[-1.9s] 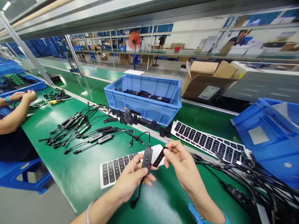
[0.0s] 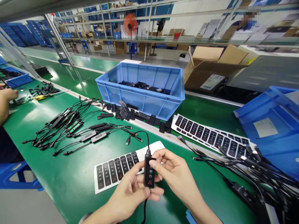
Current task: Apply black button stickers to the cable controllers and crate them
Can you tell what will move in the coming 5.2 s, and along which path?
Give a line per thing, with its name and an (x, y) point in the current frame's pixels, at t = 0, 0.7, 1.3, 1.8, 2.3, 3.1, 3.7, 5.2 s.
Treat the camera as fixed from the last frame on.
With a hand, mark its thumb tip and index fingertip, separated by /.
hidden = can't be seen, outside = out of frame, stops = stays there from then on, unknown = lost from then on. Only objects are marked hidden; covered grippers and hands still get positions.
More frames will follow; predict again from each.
black cable controller: (149, 171) (149, 172) (147, 171) (147, 172) (238, 184) hidden hidden hidden
black cable controller: (99, 137) (99, 137) (99, 137) (99, 137) (99, 137) (99, 137) (100, 141) (145, 166)
black button sticker: (135, 159) (135, 159) (135, 159) (135, 159) (135, 159) (138, 164) (158, 160) (146, 167)
left hand: (153, 188)/(151, 162) (154, 186)/(150, 161) (152, 184)/(148, 162) (156, 183)/(157, 183) (142, 196)/(148, 177) (121, 196)/(132, 176) (98, 143)/(98, 138) (152, 183)/(148, 161)
right hand: (149, 160)/(153, 161) (148, 161)/(151, 162) (148, 159)/(153, 148) (145, 160)/(142, 158) (233, 161)/(214, 143) (138, 155)/(135, 156) (172, 155)/(170, 155) (144, 157)/(148, 156)

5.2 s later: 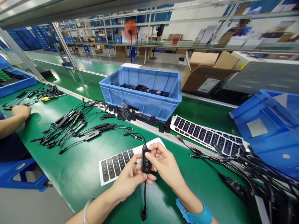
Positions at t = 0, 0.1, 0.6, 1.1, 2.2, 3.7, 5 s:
black cable controller: (92, 135) (92, 135) (92, 135) (92, 135) (92, 135) (92, 135) (129, 142)
black button sticker: (131, 155) (131, 155) (131, 155) (131, 155) (131, 155) (131, 155) (159, 146)
left hand: (153, 174)/(148, 157) (153, 174)/(148, 157) (153, 174)/(148, 157) (151, 170)/(148, 157) (155, 176)/(151, 165) (119, 179)/(129, 171) (132, 151)/(132, 144)
right hand: (145, 152)/(149, 152) (145, 152)/(149, 152) (145, 152)/(149, 152) (145, 153)/(147, 152) (139, 168)/(140, 146) (178, 156)/(173, 149) (169, 144)/(168, 143)

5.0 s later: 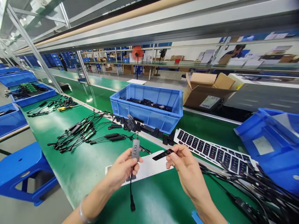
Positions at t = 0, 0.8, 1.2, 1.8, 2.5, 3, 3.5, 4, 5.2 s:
black cable controller: (135, 150) (151, 167) (150, 167) (150, 168) (149, 165) (148, 166) hidden hidden hidden
black cable controller: (117, 138) (117, 138) (117, 138) (117, 138) (117, 138) (117, 138) (117, 138) (117, 138) (137, 140)
black button sticker: (163, 154) (151, 169) (151, 169) (151, 169) (149, 167) (149, 165) hidden hidden hidden
black button sticker: (131, 167) (131, 167) (131, 167) (131, 167) (131, 167) (131, 167) (131, 167) (131, 167) (164, 148)
white sticker backing sheet: (142, 168) (142, 168) (142, 168) (142, 168) (142, 168) (142, 168) (142, 168) (134, 171) (136, 161)
left hand: (139, 157)/(138, 152) (155, 181)/(154, 163) (156, 181)/(155, 163) (155, 177)/(154, 164) (159, 186)/(158, 172) (149, 169)/(156, 173) unknown
right hand: (171, 152)/(171, 152) (150, 158)/(153, 159) (150, 159)/(153, 159) (150, 158)/(152, 159) (144, 175)/(145, 154) (147, 165)/(146, 154) unknown

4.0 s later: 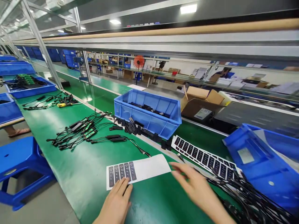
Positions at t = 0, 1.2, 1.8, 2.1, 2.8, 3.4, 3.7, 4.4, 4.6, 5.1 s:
black cable controller: (119, 139) (139, 142) (151, 162) (151, 163) (152, 164) (151, 164) (151, 167) outside hidden hidden
black button sticker: (133, 170) (167, 150) (154, 162) (154, 161) (153, 162) (152, 163) (152, 165) hidden hidden hidden
white sticker backing sheet: (138, 170) (143, 160) (143, 160) (143, 160) (143, 160) (143, 160) (143, 160) (151, 171) (146, 168) (142, 170)
left hand: (123, 199)/(132, 186) (144, 146)/(141, 143) (159, 170)/(155, 158) (159, 170)/(155, 157) (159, 168)/(156, 157) (160, 170)/(156, 159) (162, 173)/(161, 170) (140, 172)/(143, 161) (125, 175)/(130, 168) (111, 190)/(121, 185)

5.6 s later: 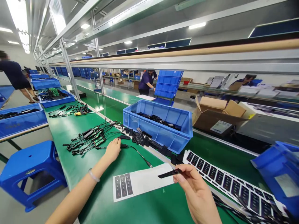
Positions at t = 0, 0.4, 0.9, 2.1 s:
black cable controller: (121, 146) (133, 142) (156, 177) (158, 181)
black button sticker: (170, 173) (173, 169) (164, 178) (159, 183)
left hand: (121, 148)/(122, 142) (136, 147)/(133, 140) (163, 189)/(160, 172) (165, 192)/(162, 174)
right hand: (177, 174)/(176, 171) (182, 169)/(180, 167) (166, 168)/(168, 170) (158, 173)/(160, 173)

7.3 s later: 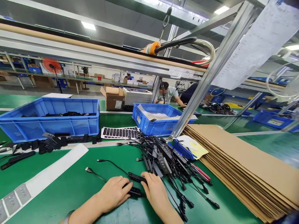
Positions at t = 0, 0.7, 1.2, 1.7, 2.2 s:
black cable controller: (137, 178) (134, 190) (135, 191) (136, 192) (135, 193)
black cable controller: hidden (148, 163) (141, 170) (140, 171) (138, 189)
left hand: (130, 195)/(133, 183) (132, 198)/(133, 188) (132, 199)/(134, 188) (132, 202)/(133, 189) (129, 199)/(138, 185)
right hand: (145, 180)/(141, 178) (151, 169)/(148, 164) (162, 195)/(153, 202) (144, 177)/(140, 174) (152, 166)/(149, 165)

